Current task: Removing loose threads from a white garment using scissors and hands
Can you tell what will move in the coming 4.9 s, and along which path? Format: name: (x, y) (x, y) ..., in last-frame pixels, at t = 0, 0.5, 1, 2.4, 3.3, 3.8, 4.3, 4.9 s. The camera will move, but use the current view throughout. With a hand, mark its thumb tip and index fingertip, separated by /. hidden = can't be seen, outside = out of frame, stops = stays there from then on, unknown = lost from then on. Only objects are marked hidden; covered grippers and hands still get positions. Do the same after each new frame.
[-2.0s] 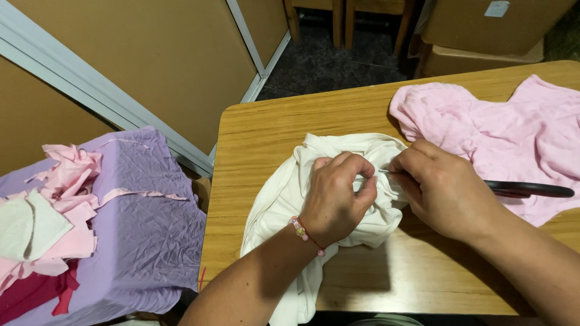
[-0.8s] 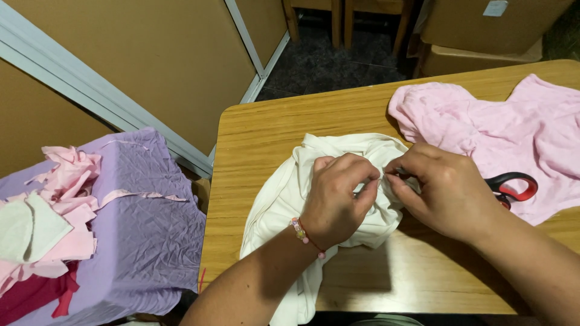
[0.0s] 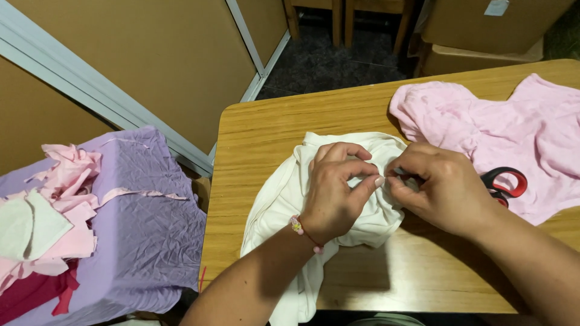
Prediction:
black and red scissors: (488, 184) (490, 185) (488, 184) (508, 188) (501, 194) (499, 194) (498, 193) (494, 188)
left hand: (381, 179)/(379, 177) (379, 180)/(378, 180) (382, 180)/(378, 176) (373, 176)/(369, 182) (375, 178)/(369, 183) (374, 179)/(370, 184) (375, 179)/(371, 184) (379, 182)/(378, 188)

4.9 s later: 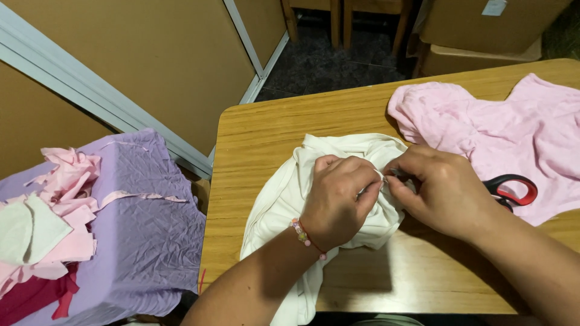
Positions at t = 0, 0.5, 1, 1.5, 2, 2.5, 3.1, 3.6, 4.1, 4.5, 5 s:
black and red scissors: (492, 187) (498, 184) (487, 183) (489, 182) (489, 182) (507, 186) (499, 189) stops
left hand: (377, 183)/(376, 189) (379, 182)/(381, 180) (378, 179)/(373, 179) (379, 179)/(375, 184) (379, 182)/(375, 183) (375, 178)/(370, 180) stops
right hand: (392, 181)/(390, 174) (399, 173)/(396, 171) (389, 178)/(395, 177) (394, 178)/(392, 178) (393, 177)/(389, 174) (409, 182)/(382, 164) (402, 185)/(399, 177) (401, 183)/(396, 174) (397, 181)/(393, 172) (397, 178)/(388, 167) (396, 170)/(393, 158)

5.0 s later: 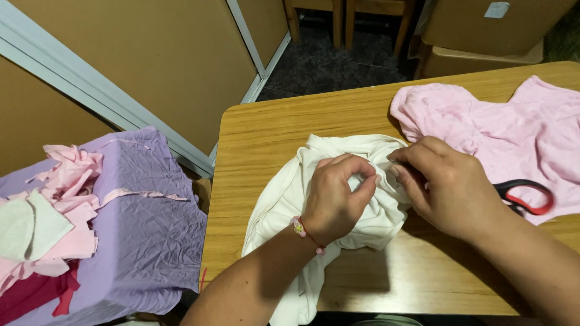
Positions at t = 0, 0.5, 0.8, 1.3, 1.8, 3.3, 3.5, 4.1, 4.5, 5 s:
black and red scissors: (500, 190) (486, 181) (490, 176) (483, 184) (486, 179) (493, 184) (496, 182) (503, 192) (506, 198) (507, 201)
right hand: (398, 170)/(395, 158) (395, 180)/(397, 174) (400, 175)/(397, 174) (391, 180)/(396, 178) (395, 175)/(393, 173) (421, 174)/(391, 140) (417, 179)/(384, 149) (407, 183)/(398, 174) (397, 183)/(405, 177) (397, 184)/(407, 180)

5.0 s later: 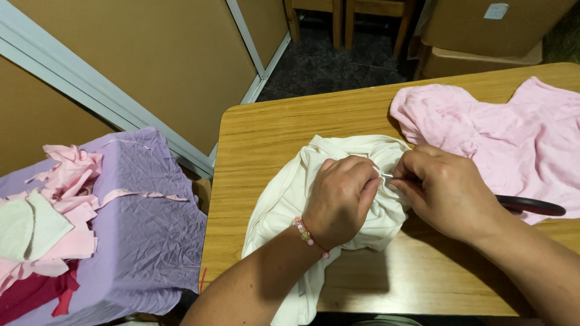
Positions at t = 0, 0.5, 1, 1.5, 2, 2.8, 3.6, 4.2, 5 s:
black and red scissors: (507, 202) (507, 203) (505, 204) (503, 202) (497, 190) (489, 186) (502, 188) (508, 193) (504, 196)
right hand: (397, 184)/(407, 180) (397, 185)/(407, 180) (396, 185)/(405, 178) (396, 181)/(399, 172) (395, 181)/(394, 175) (395, 184)/(399, 186) (403, 175)/(395, 149) (411, 184)/(397, 174) (398, 181)/(394, 170)

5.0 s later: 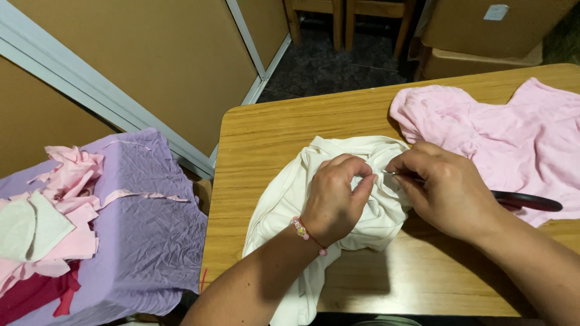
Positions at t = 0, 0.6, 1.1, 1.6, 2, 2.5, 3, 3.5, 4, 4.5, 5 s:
black and red scissors: (502, 197) (502, 198) (501, 200) (500, 202) (498, 201) (493, 197) (492, 193) (496, 187) (491, 187) (488, 186) (493, 185)
left hand: (372, 177)/(369, 179) (373, 179)/(370, 181) (372, 179)/(371, 181) (372, 179)/(371, 181) (374, 179)/(371, 182) (376, 177)/(373, 182) (374, 177)/(373, 183) (378, 180)/(375, 184) (380, 185)/(379, 187) (380, 180)/(376, 179) (383, 183)/(377, 185)
right hand: (397, 181)/(393, 170) (401, 183)/(393, 169) (398, 183)/(397, 174) (394, 184)/(393, 174) (395, 185)/(392, 173) (390, 183)/(388, 172) (397, 179)/(386, 172) (395, 176)/(394, 168) (396, 178)/(396, 175) (391, 184)/(393, 184) (395, 179)/(393, 178)

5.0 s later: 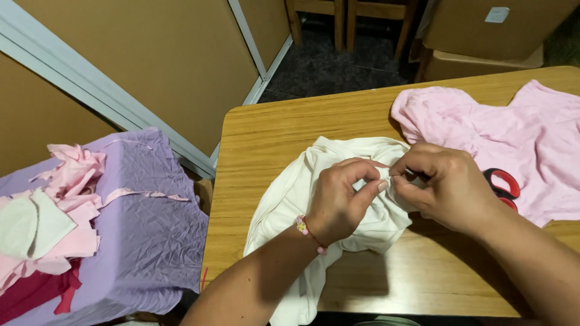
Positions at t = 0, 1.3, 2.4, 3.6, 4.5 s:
white garment: (297, 204) (297, 204) (297, 204) (297, 204) (340, 211)
black and red scissors: (494, 187) (502, 203) (502, 209) (494, 193) (506, 193)
left hand: (384, 183)/(379, 185) (376, 179)/(369, 184) (380, 185)/(374, 186) (380, 187)/(383, 189) (337, 148)/(340, 141)
right hand: (396, 180)/(394, 178) (394, 185)/(397, 178) (397, 185)/(396, 178) (396, 183)/(394, 177) (392, 194)/(394, 182)

